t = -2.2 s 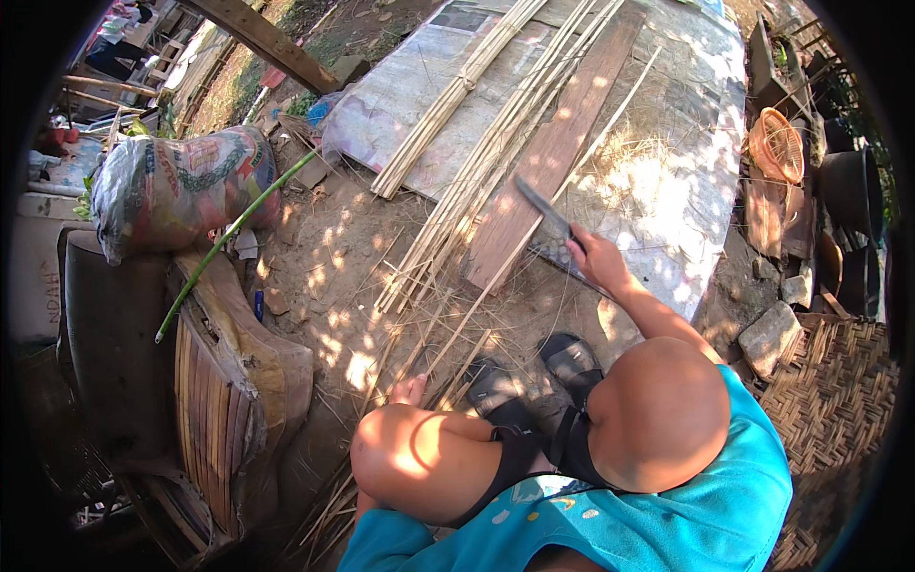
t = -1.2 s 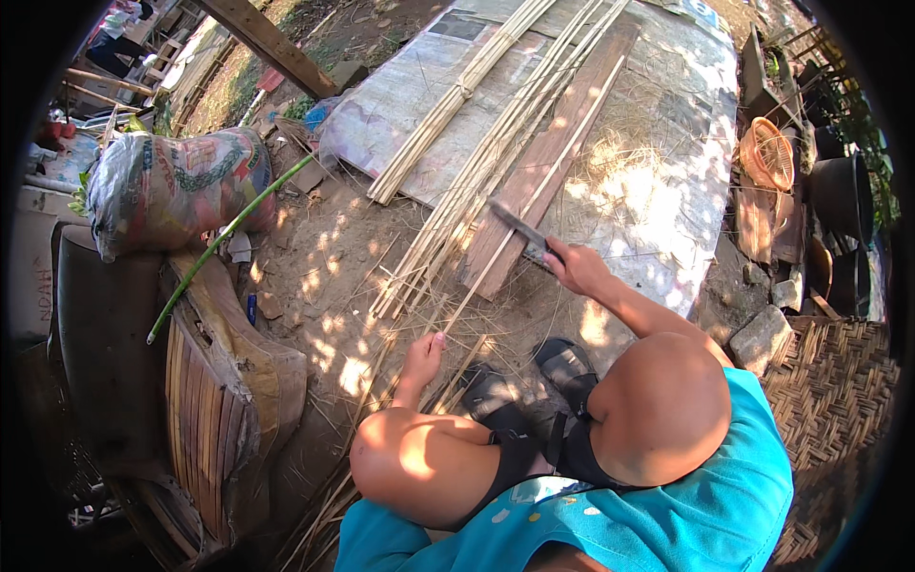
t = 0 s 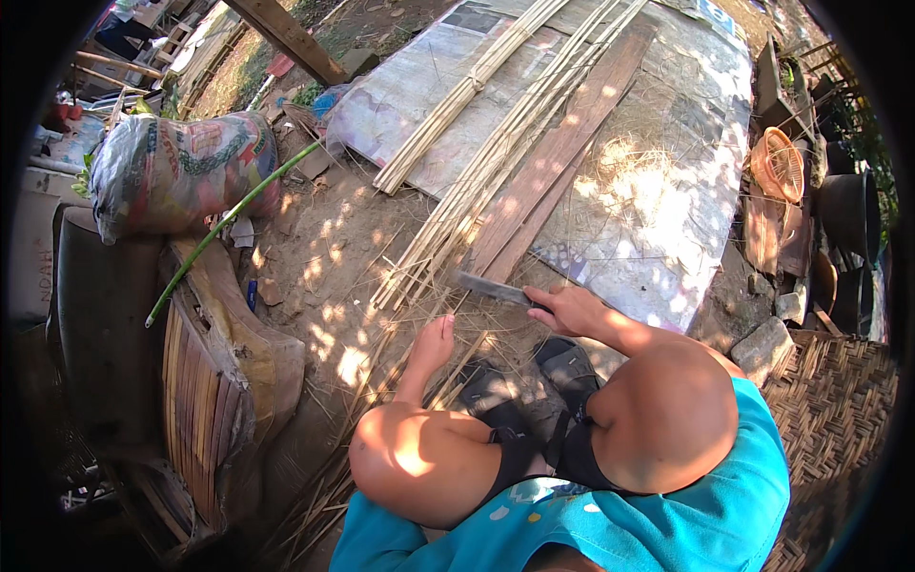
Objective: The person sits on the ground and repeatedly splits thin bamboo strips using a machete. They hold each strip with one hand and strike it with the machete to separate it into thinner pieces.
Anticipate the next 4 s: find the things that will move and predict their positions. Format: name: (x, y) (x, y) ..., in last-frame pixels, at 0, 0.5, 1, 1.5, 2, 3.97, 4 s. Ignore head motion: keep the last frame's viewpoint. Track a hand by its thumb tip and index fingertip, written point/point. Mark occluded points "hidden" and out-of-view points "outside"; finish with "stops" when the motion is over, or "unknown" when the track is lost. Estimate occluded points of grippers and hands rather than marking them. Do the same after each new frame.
machete with black handle: (502, 293) (615, 166) (600, 166) (652, 161) (537, 206) (602, 163) (590, 169)
long thin bamboo strip: (540, 204) (521, 242) (514, 242) (536, 236) (492, 257) (466, 315) (468, 316)
left hand: (450, 316)/(448, 328) (416, 370)/(413, 386) (427, 357)/(422, 369) (441, 331)/(435, 342) (437, 338)/(437, 357) (442, 360)/(437, 370) (442, 360)/(438, 369)
right hand: (535, 312)/(534, 293) (624, 191)/(631, 185) (612, 194)/(618, 184) (650, 182)/(658, 178) (560, 233)/(562, 215) (599, 195)/(604, 189) (601, 193)/(606, 187)

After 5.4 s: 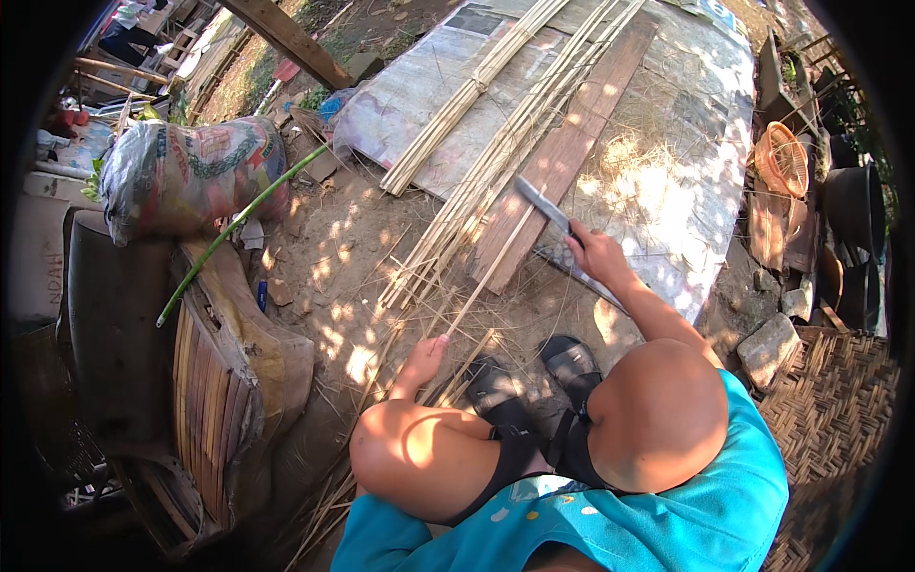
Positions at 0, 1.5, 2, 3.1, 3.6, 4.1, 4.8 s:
machete with black handle: (549, 210) (576, 227) (501, 310) hidden (508, 268) (493, 284) (479, 317)
long thin bamboo strip: (442, 342) (421, 32) (568, 133) (574, 156) (576, 151) (569, 154) (567, 162)
left hand: (446, 336)/(440, 352) (308, 169)/(297, 162) (487, 248)/(477, 258) (574, 158)/(568, 159) (577, 155)/(566, 155) (571, 156)/(563, 160) (576, 155)/(568, 166)
right hand: (570, 239)/(572, 224) (582, 262)/(592, 246) (536, 345)/(529, 332) (538, 365)/(531, 360) (546, 325)/(543, 318) (537, 309)/(529, 298) (536, 319)/(532, 307)

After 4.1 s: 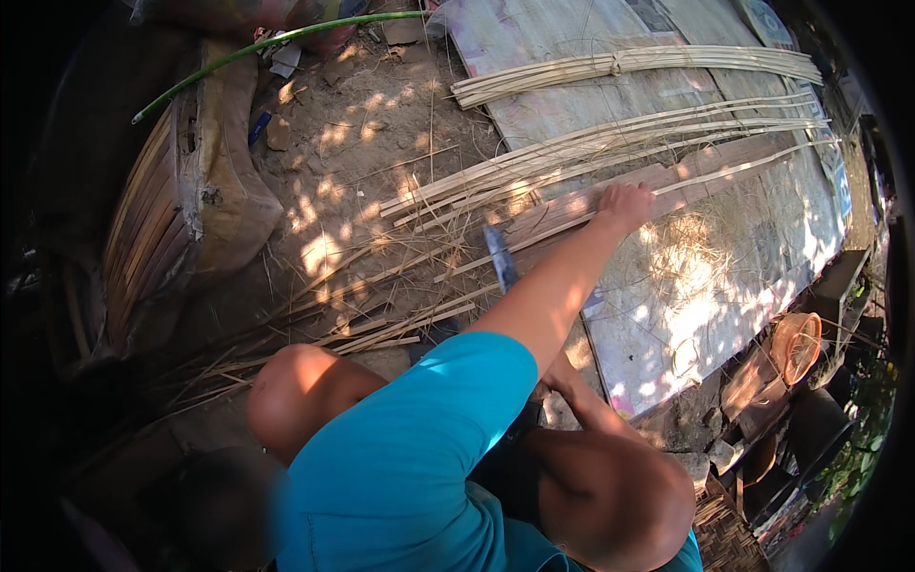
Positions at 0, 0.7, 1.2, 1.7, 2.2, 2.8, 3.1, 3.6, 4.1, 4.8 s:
machete with black handle: (503, 266) (469, 290) (599, 267) (575, 241) (718, 249) (503, 286) (721, 246) (659, 232) (631, 242) (636, 242)
long thin bamboo strip: (652, 193) (643, 196) (656, 196) (636, 205) (648, 209) (623, 192) (626, 219) (589, 230) (610, 217) (597, 222)
left hand: (654, 197)/(641, 192) (657, 199)/(641, 199) (504, 260)/(466, 252) (446, 294)/(441, 303) (440, 280)/(426, 281) (443, 286)/(433, 290) (414, 296)/(403, 294) (361, 307)/(351, 310) (413, 286)/(399, 297) (401, 293)/(384, 294)
right hand: (531, 321)/(528, 302) (523, 330)/(526, 312) (586, 300)/(597, 289) (584, 282)/(599, 270) (703, 267)/(705, 275) (527, 325)/(539, 305) (704, 261)/(706, 267) (651, 261)/(658, 263) (627, 279)/(634, 276) (631, 281)/(642, 275)

